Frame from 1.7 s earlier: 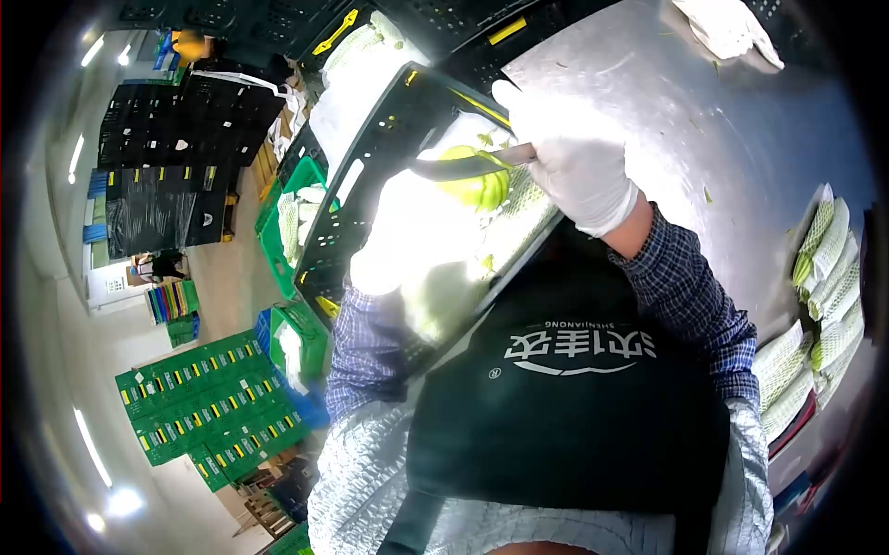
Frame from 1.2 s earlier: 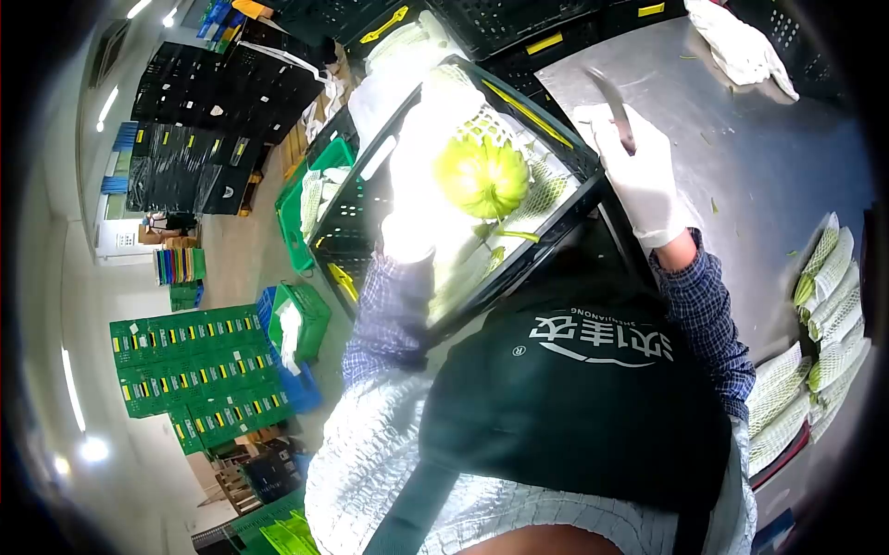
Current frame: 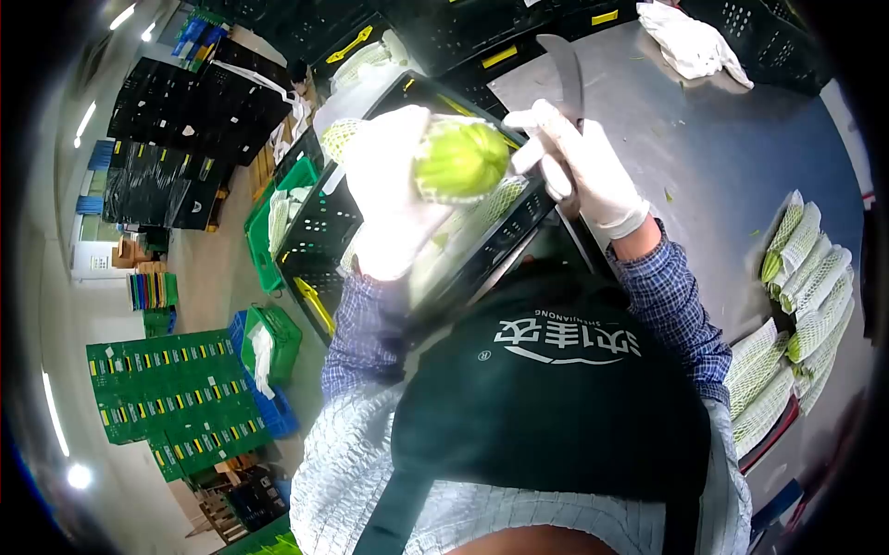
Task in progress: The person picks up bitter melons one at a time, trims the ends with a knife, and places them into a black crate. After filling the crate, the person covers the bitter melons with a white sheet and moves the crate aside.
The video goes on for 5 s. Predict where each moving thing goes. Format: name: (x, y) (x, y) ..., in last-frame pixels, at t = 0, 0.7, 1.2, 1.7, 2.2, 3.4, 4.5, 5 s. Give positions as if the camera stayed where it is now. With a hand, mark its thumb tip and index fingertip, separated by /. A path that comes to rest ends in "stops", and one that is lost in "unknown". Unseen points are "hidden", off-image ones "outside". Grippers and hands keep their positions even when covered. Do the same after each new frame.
curved knife: (571, 94) (566, 127) (599, 162) (518, 234) (529, 249) (784, 429) hidden hidden
bitter melon in white foam net: (442, 157) (487, 139) (470, 152) (507, 106) (500, 102) (772, 424) stops
bitter melon in white foam net: hidden hidden hidden hidden hidden hidden (441, 190) (417, 143)
left hand: (471, 174)/(433, 118) (446, 143)/(495, 118) (478, 210)/(514, 157) (528, 179)/(495, 130) (490, 153)/(438, 112) (599, 125)/(599, 113) (452, 190)/(440, 174) (431, 165)/(414, 135)
right hand: (536, 120)/(519, 137) (521, 164)/(504, 120) (546, 158)/(558, 92) (523, 173)/(492, 151) (542, 202)/(530, 190) (767, 420)/(793, 411) (812, 335)/(821, 320) (735, 206)/(725, 161)

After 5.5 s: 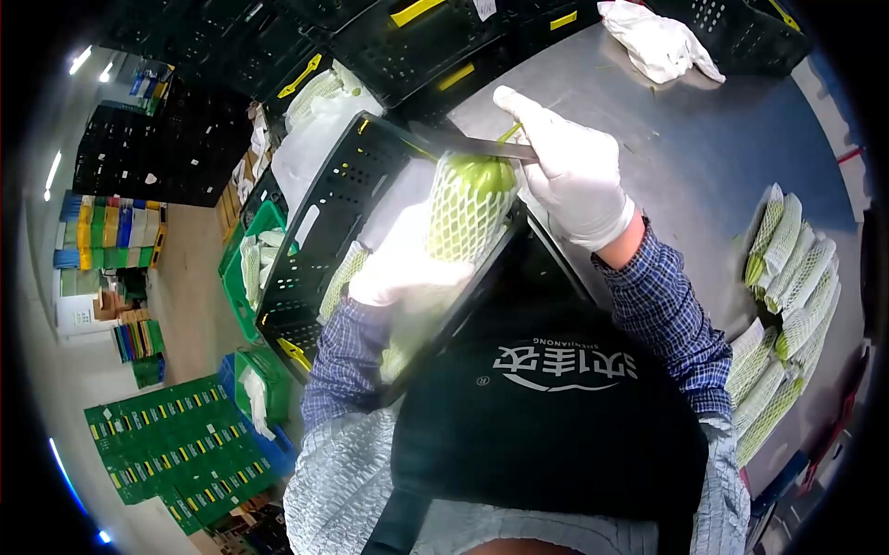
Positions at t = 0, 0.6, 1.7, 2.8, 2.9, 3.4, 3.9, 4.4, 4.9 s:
curved knife: (503, 150) hidden (484, 312) (522, 340) (613, 280) (737, 363) (778, 396) (755, 394) (763, 370)
bitter melon in white foam net: (461, 222) (443, 253) (370, 220) (479, 207) (480, 203) (615, 145) (778, 387) (747, 394) (735, 380)
left hand: (470, 267)/(471, 206) (515, 208)/(534, 176) (502, 284)/(473, 202) (425, 247)/(398, 195) (419, 237)/(391, 199) (583, 253)/(538, 171) (607, 225)/(628, 162) (418, 186)/(404, 151) (397, 242)/(385, 227)
right hand: (538, 145)/(504, 95) (553, 131)/(531, 115) (449, 268)/(448, 255) (518, 306)/(493, 291) (574, 259)/(559, 241) (589, 264)/(626, 196) (756, 391)/(773, 386) (738, 392)/(749, 398) (756, 360)/(770, 353)

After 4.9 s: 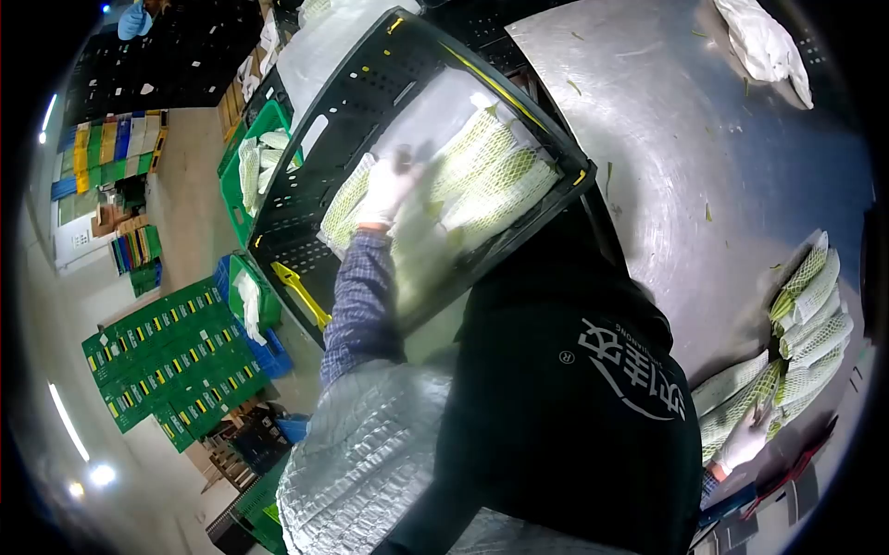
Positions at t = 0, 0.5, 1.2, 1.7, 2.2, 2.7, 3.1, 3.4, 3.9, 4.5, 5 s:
curved knife: (757, 413) (753, 367) (522, 224) (460, 367) (623, 270) (634, 209) (640, 155) (573, 218) (542, 360) (486, 357) (674, 354)
bitter melon in white foam net: (732, 413) (736, 400) (750, 422) stops
bitter melon in white foam net: (451, 155) (461, 146) (446, 146) (473, 189) (465, 179) (506, 207) (534, 261) (499, 174) (528, 214) (420, 296) (509, 218)
left hand: (422, 168)/(408, 147) (467, 169)/(445, 141) (462, 235)/(453, 149) (476, 246)/(481, 176) (472, 220)/(428, 164) (490, 252)/(471, 198) (479, 145)/(489, 57) (565, 295)/(553, 177) (547, 265)/(525, 180) (432, 290)/(464, 296) (484, 308)/(532, 216)
right hand: (755, 402)/(768, 399) (749, 365)/(764, 346) (536, 187)/(525, 107) (461, 320)/(420, 315) (642, 210)/(658, 172) (678, 113)/(694, 68) (572, 244)/(527, 178) (536, 221)/(548, 145) (552, 277)/(560, 247) (496, 303)/(491, 250) (753, 225)/(742, 164)

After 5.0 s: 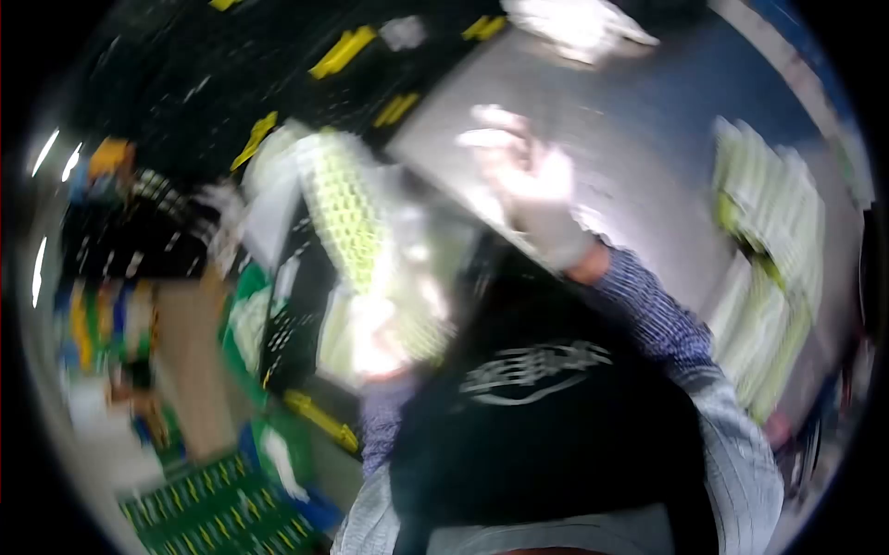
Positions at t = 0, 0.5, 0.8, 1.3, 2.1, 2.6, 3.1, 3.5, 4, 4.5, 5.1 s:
curved knife: (602, 302) (689, 280) (715, 272) (692, 235) (418, 204) (394, 246) (436, 162) (377, 183) (385, 202) (417, 216) (418, 208)
bitter melon in white foam net: (354, 236) (684, 239) (720, 296) (705, 292) (719, 266) stops
bitter melon in white foam net: hidden hidden hidden (423, 261) (388, 257) (413, 283) (366, 278) (392, 285) (375, 305) (370, 268) (390, 279)
left hand: (382, 303)/(410, 252) (531, 279)/(544, 210) (376, 221)/(355, 194) (432, 270)/(410, 256) (412, 313)/(369, 244) (416, 338)/(401, 266) (410, 293)/(356, 241) (362, 280)/(366, 250) (390, 282)/(367, 246) (358, 289)/(317, 236) (435, 352)/(413, 261)
right hand: (483, 156)/(471, 135) (673, 256)/(714, 227) (696, 288)/(731, 284) (679, 247)/(693, 222) (457, 186)/(410, 156) (421, 219)/(392, 188) (417, 218)/(416, 206) (379, 232)/(384, 226) (376, 250)/(372, 247) (389, 279)/(374, 201) (379, 232)/(350, 183)

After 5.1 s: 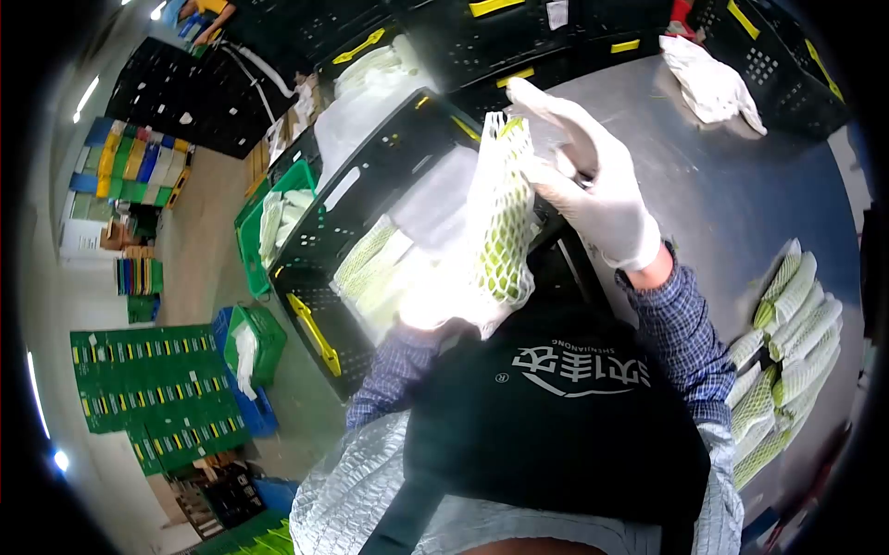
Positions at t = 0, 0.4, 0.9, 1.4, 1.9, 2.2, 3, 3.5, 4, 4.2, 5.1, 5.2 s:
curved knife: (572, 169) (513, 325) (512, 199) (480, 322) (498, 290) (515, 292) (588, 213) (749, 330) hidden hidden (615, 213) (612, 212)
bitter melon in white foam net: (500, 222) (437, 219) (420, 229) (456, 211) (465, 195) (477, 199) (502, 179) (729, 307) hidden hidden hidden hidden
left hand: (506, 313)/(512, 217) (450, 258)/(483, 234) (449, 282)/(467, 288) (470, 226)/(451, 167) (429, 208)/(431, 161) (431, 205)/(448, 154) (518, 218)/(511, 168) (647, 261)/(648, 213) (515, 188)/(512, 159) (492, 203)/(491, 182) (488, 268)/(474, 253) (488, 268)/(475, 253)
right hand: (522, 172)/(517, 114) (495, 257)/(489, 236) (484, 219)/(459, 174) (493, 264)/(481, 245) (519, 258)/(506, 253) (523, 268)/(526, 259) (554, 223)/(550, 202) (722, 333)/(747, 308) (747, 344)/(777, 331) (719, 333)/(752, 301) (616, 239)/(617, 244) (615, 241)/(617, 246)

